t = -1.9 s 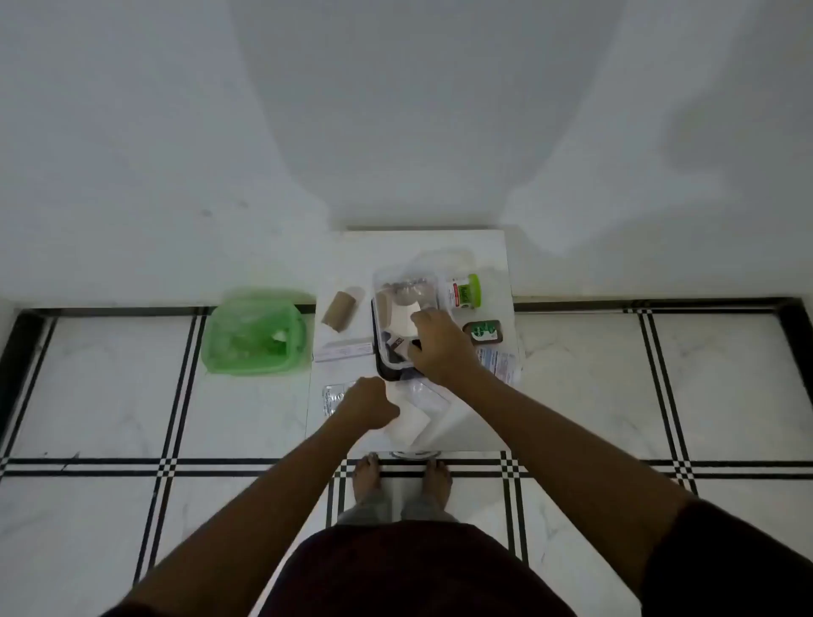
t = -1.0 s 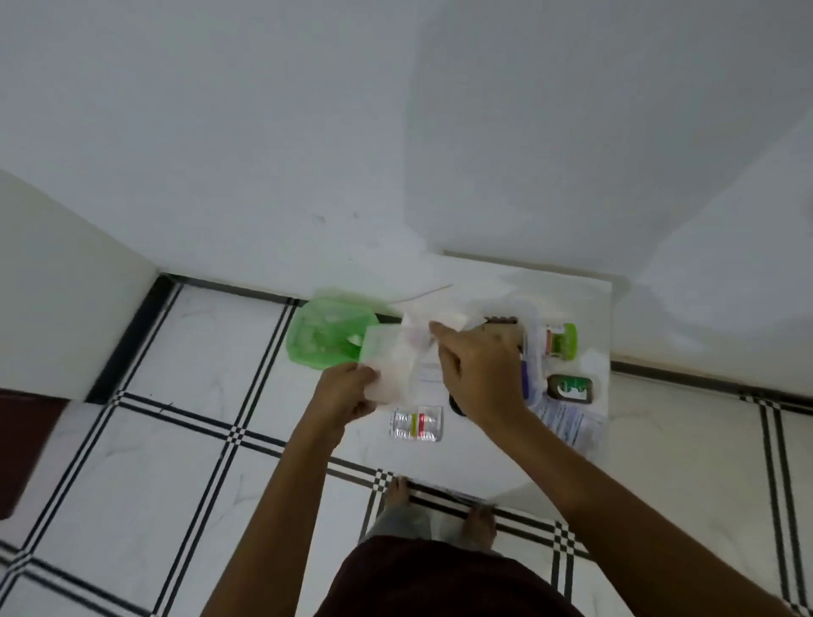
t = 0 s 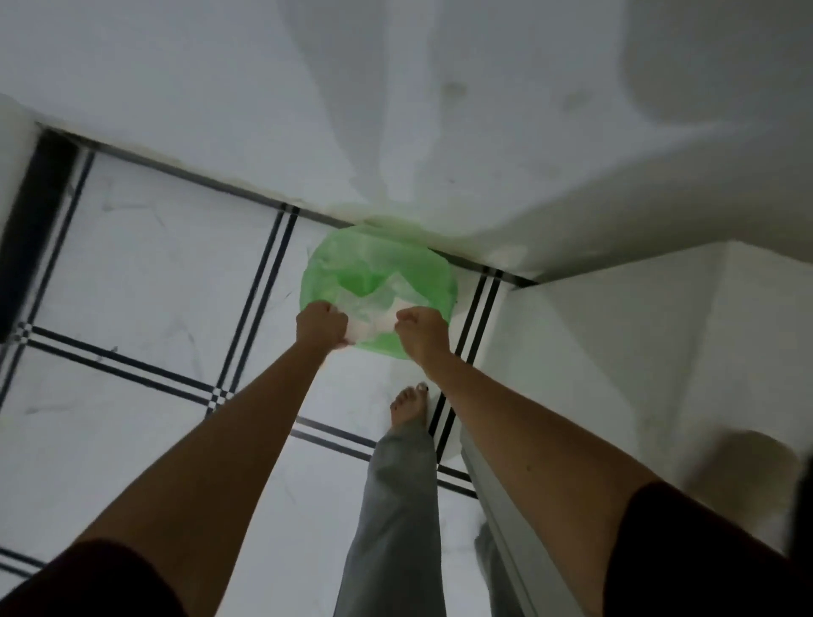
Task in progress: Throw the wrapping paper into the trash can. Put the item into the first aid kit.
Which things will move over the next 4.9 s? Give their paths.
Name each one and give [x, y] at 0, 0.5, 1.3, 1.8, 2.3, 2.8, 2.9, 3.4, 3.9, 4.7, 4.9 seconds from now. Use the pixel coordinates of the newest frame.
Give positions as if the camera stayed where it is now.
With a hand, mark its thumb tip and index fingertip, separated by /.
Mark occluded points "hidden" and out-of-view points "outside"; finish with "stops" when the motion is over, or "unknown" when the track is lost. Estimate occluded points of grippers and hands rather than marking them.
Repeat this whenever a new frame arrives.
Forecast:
white wrapping paper: [358, 321] [375, 302] hidden hidden hidden hidden hidden hidden hidden hidden hidden
left hand: [343, 317]/[339, 315] [351, 337]/[347, 325] outside outside outside outside outside outside outside outside outside
right hand: [401, 328]/[399, 319] [417, 336]/[421, 322] outside outside outside outside outside outside outside outside outside

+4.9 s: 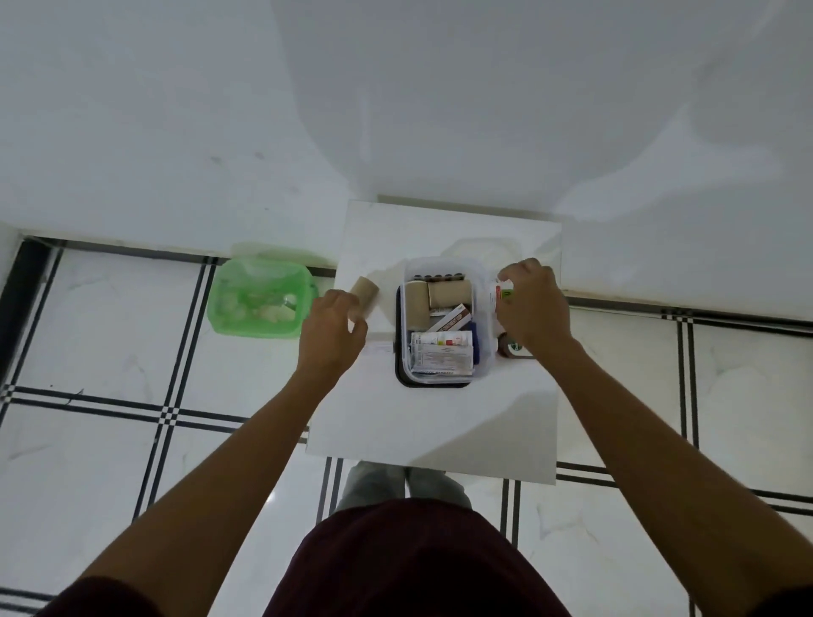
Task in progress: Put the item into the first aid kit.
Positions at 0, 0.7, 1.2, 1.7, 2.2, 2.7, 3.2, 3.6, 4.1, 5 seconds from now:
tan bandage roll: [362, 294] [362, 294] [364, 289] [401, 278] [439, 328] stops
white jar with green lid: [504, 291] [501, 293] [500, 283] [512, 245] [445, 281] [450, 286] stops
long narrow white box: [379, 341] [379, 341] [379, 341] [379, 341] [379, 341] [379, 341] [379, 341] [359, 339] [395, 316] [413, 309]
brown bottle with green label: [513, 346] [513, 346] [513, 346] [513, 346] [513, 346] [513, 346] [512, 343] [522, 340] [463, 346] [453, 347]
left hand: [355, 320]/[355, 307] [496, 303]/[491, 298] [370, 301]/[352, 272] [397, 295]/[401, 260] [415, 343]/[428, 323] [428, 336]/[428, 328] [358, 377]/[352, 335] [347, 353]/[345, 345] [400, 325]/[387, 317] [421, 319]/[406, 323]
right hand: [511, 299]/[504, 276] [499, 308]/[495, 275] [498, 304]/[494, 267] [503, 272]/[512, 223] [445, 303]/[448, 266] [453, 304]/[458, 280] [523, 371]/[512, 329] [528, 361]/[526, 338] [477, 362]/[455, 335] [461, 362]/[454, 341]

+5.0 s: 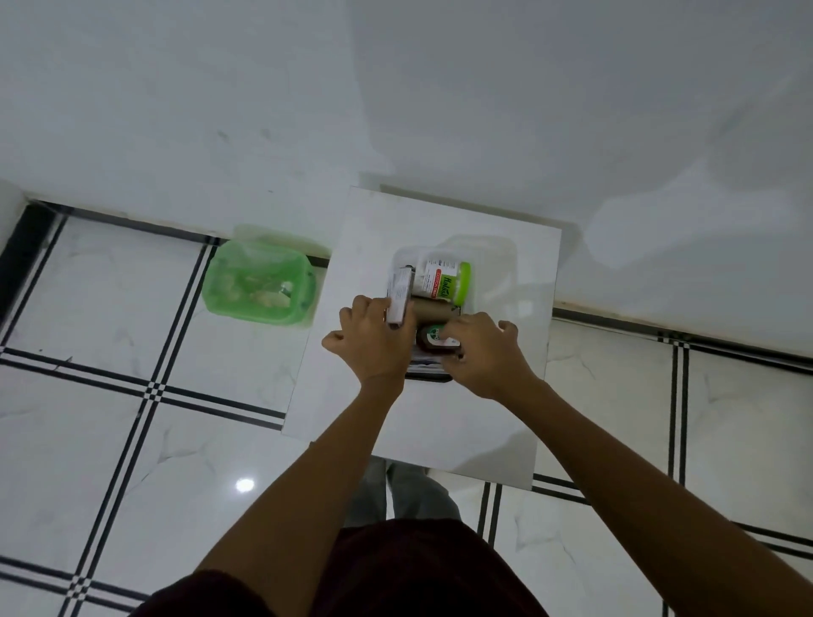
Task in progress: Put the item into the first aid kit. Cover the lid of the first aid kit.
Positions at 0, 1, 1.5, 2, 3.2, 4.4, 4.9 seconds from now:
long narrow white box: [400, 295] [403, 278] [402, 284] [392, 293] hidden hidden hidden
dark lid with first aid label: [427, 377] [427, 377] [427, 377] [427, 377] [427, 303] [409, 303] [410, 303]
clear plastic first aid box: [431, 310] [431, 310] [429, 309] [424, 314] [381, 304] hidden hidden
left hand: [408, 308]/[393, 311] [407, 315]/[403, 304] [395, 295]/[389, 306] [381, 308]/[378, 311] [373, 301]/[368, 296] [372, 316]/[366, 321] [379, 336]/[368, 345]
right hand: [445, 354]/[440, 334] [444, 332]/[435, 330] [469, 312]/[476, 334] [475, 354]/[467, 361] [380, 328]/[397, 299] [452, 337]/[456, 345] [447, 344]/[456, 351]

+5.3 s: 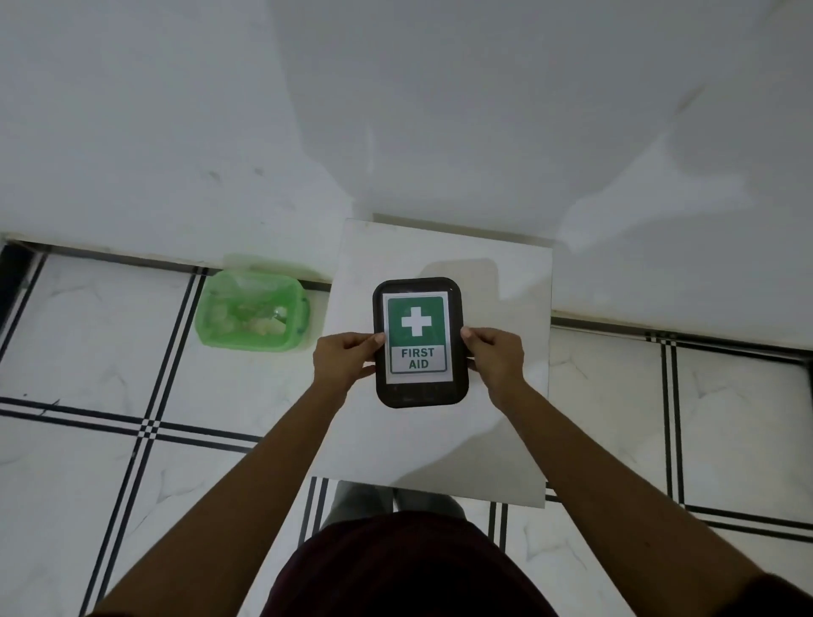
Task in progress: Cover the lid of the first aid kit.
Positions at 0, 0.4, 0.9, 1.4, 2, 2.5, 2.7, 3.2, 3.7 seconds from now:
dark lid with first aid label: [419, 342] [424, 332] [425, 327] [418, 310] [414, 310] [410, 308] [414, 309] [414, 306] [444, 295]
left hand: [381, 336]/[378, 342] [386, 336]/[375, 343] [384, 288]/[378, 295] [384, 288]/[381, 294] [384, 286]/[380, 289] [377, 282]/[381, 299] [377, 281]/[380, 300] [379, 292]/[372, 286] [421, 333]/[410, 294]
right hand: [464, 329]/[462, 331] [461, 334]/[462, 343] [453, 289]/[450, 293] [455, 290]/[460, 300] [450, 290]/[457, 292] [431, 278]/[441, 296] [431, 277]/[444, 290] [446, 300]/[459, 296] [442, 349]/[471, 320]

